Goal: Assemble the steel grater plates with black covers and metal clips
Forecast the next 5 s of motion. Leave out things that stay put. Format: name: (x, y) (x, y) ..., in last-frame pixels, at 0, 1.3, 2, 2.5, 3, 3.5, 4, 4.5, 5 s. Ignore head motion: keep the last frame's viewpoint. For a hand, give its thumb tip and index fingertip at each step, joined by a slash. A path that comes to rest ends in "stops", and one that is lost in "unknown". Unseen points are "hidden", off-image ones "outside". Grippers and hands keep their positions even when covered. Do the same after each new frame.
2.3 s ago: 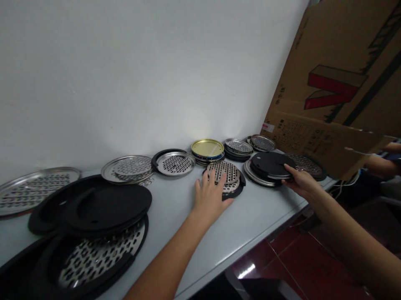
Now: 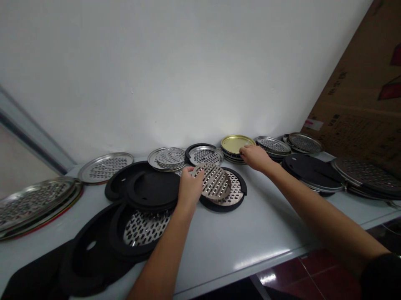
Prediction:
flat perforated steel disc: (211, 181) (182, 195) (168, 207) (210, 267) (214, 261) stops
gold metal tray: (237, 144) (238, 146) (245, 146) (234, 278) (211, 264) stops
left hand: (203, 171)/(197, 168) (159, 191)/(167, 186) (141, 204)/(150, 195) (181, 236)/(182, 225) (203, 250)/(200, 232) (204, 296)/(210, 259) (200, 289)/(209, 255) outside/(201, 263) (135, 255)/(130, 234)
right hand: (241, 155)/(241, 155) (236, 150)/(238, 152) (255, 165)/(249, 164) outside outside (252, 154)/(247, 155) (247, 151)/(245, 153) (236, 163)/(236, 161) (234, 174)/(238, 173)

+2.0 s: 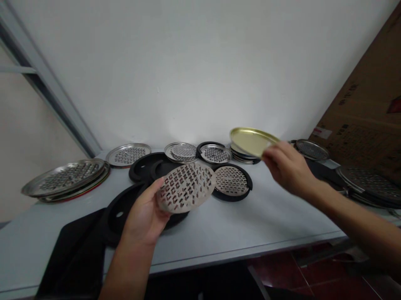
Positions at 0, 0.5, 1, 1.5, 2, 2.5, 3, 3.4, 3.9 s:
flat perforated steel disc: (186, 187) (219, 238) stops
gold metal tray: (255, 142) (238, 250) (218, 240) stops
left hand: (165, 182)/(173, 176) (196, 212)/(196, 204) (211, 227)/(209, 214) (210, 267)/(217, 237) (206, 261)/(216, 234) (203, 271)/(209, 238) (160, 220)/(155, 205) (213, 180)/(209, 171) (215, 158)/(216, 160)
right hand: (263, 159)/(257, 158) (265, 297)/(250, 297) (248, 277)/(242, 271) (258, 154)/(254, 155) (255, 152)/(252, 153) (243, 161)/(243, 159) (241, 171)/(244, 171) (248, 165)/(250, 161) (244, 161)/(244, 158)

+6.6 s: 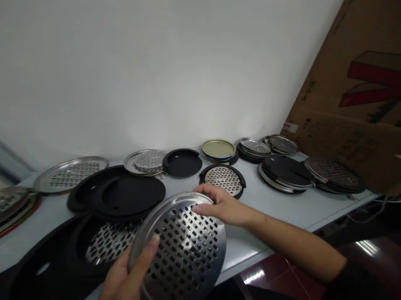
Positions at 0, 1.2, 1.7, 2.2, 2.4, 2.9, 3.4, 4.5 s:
perforated steel lid: (180, 248) (191, 229) (217, 166) (208, 177) (205, 183) (196, 217) hidden hidden
black plastic cover: (128, 197) (128, 197) (128, 197) (123, 200) (160, 213) (188, 228) (191, 279) (188, 261)
left hand: (164, 228)/(161, 221) (175, 212)/(173, 202) (115, 192)/(85, 193) (94, 197)/(97, 194) (125, 199)/(129, 187) (163, 205)/(160, 199) outside (222, 291)/(198, 246)
right hand: (192, 210)/(192, 203) (199, 208)/(198, 201) (226, 159)/(221, 160) (218, 167)/(215, 167) (214, 169)/(212, 168) (199, 191)/(198, 183) (211, 179)/(199, 182) (166, 185)/(169, 187)

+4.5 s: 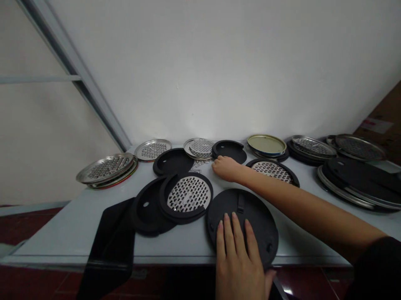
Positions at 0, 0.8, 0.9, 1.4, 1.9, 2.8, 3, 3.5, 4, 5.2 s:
small metal clip: hidden (251, 193) (251, 191) (243, 180) (240, 184) (242, 190) (242, 190) (243, 190) (243, 191) (245, 193)
left hand: (269, 268)/(248, 223) (253, 192)/(249, 193) (253, 193)/(250, 196) (247, 182)/(243, 183) (241, 179)/(239, 182) (236, 187)/(239, 193) (236, 189)/(238, 195) (238, 193)/(238, 195) (246, 207)/(241, 188) (241, 204)/(243, 190)
right hand: (216, 168)/(217, 170) (247, 184)/(251, 185) (247, 184)/(250, 187) (243, 188)/(240, 178) (244, 188)/(242, 189) (247, 192)/(248, 197) (248, 192)/(249, 198) (247, 193)/(249, 198) (249, 194)/(248, 198) (253, 197)/(250, 201)

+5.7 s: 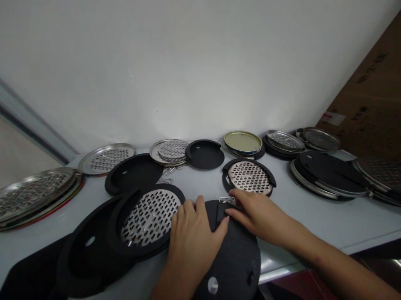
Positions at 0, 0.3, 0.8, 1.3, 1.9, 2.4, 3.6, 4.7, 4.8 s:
perforated steel lid: hidden hidden hidden (339, 160) (332, 164) (335, 168) stops
black plastic cover: (222, 254) (223, 253) (338, 181) (337, 171) (323, 175) (335, 181) stops
small metal clip: (226, 201) (231, 201) (395, 155) hidden hidden hidden hidden hidden hidden
gold metal tray: (242, 142) (242, 142) (242, 142) (242, 142) (242, 142) (242, 136) (227, 242) (230, 247) (232, 248)
flat perforated steel disc: (249, 178) (249, 178) (249, 178) (249, 178) (249, 178) (249, 178) (249, 179) (226, 239) (226, 241)
left hand: (220, 216)/(202, 200) (220, 214)/(203, 200) (235, 188)/(227, 173) (248, 201)/(248, 178) (244, 196)/(250, 175) (231, 184)/(228, 172) (215, 205)/(222, 200) (224, 212)/(224, 207) (226, 213)/(225, 208)
right hand: (230, 209)/(229, 200) (229, 224)/(224, 210) (361, 173)/(357, 158) (340, 175)/(339, 167) (317, 171)/(308, 156) (245, 145)/(245, 146) (270, 190)/(264, 182) (240, 155)/(238, 149) (239, 155)/(239, 152)

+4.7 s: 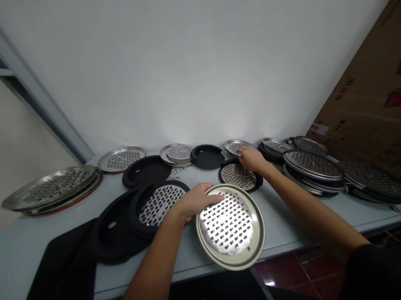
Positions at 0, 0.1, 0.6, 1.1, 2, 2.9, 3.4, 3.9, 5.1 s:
gold metal tray: (231, 227) (232, 228) (231, 219) (218, 196) hidden hidden hidden hidden hidden
flat perforated steel disc: (227, 221) (227, 222) (227, 215) (214, 203) hidden hidden hidden hidden hidden
perforated steel lid: (239, 148) (239, 148) (240, 136) (234, 182) (222, 195) (219, 182) (249, 156) (257, 153) (229, 202)
black plastic cover: (207, 157) (207, 157) (207, 157) (207, 157) (207, 157) (207, 157) (209, 157) hidden (220, 198)
left hand: (226, 199)/(225, 197) (227, 199)/(226, 198) (222, 194)/(220, 192) (209, 176)/(208, 177) (214, 179)/(213, 177) (207, 170)/(208, 168) (202, 154)/(197, 150) unknown
right hand: (238, 158)/(237, 153) (238, 157)/(238, 155) (249, 136)/(250, 134) (247, 161)/(247, 163) (236, 170)/(230, 171) (233, 179)/(227, 173) (257, 157)/(257, 154) (265, 154)/(264, 152) (236, 198)/(234, 187)

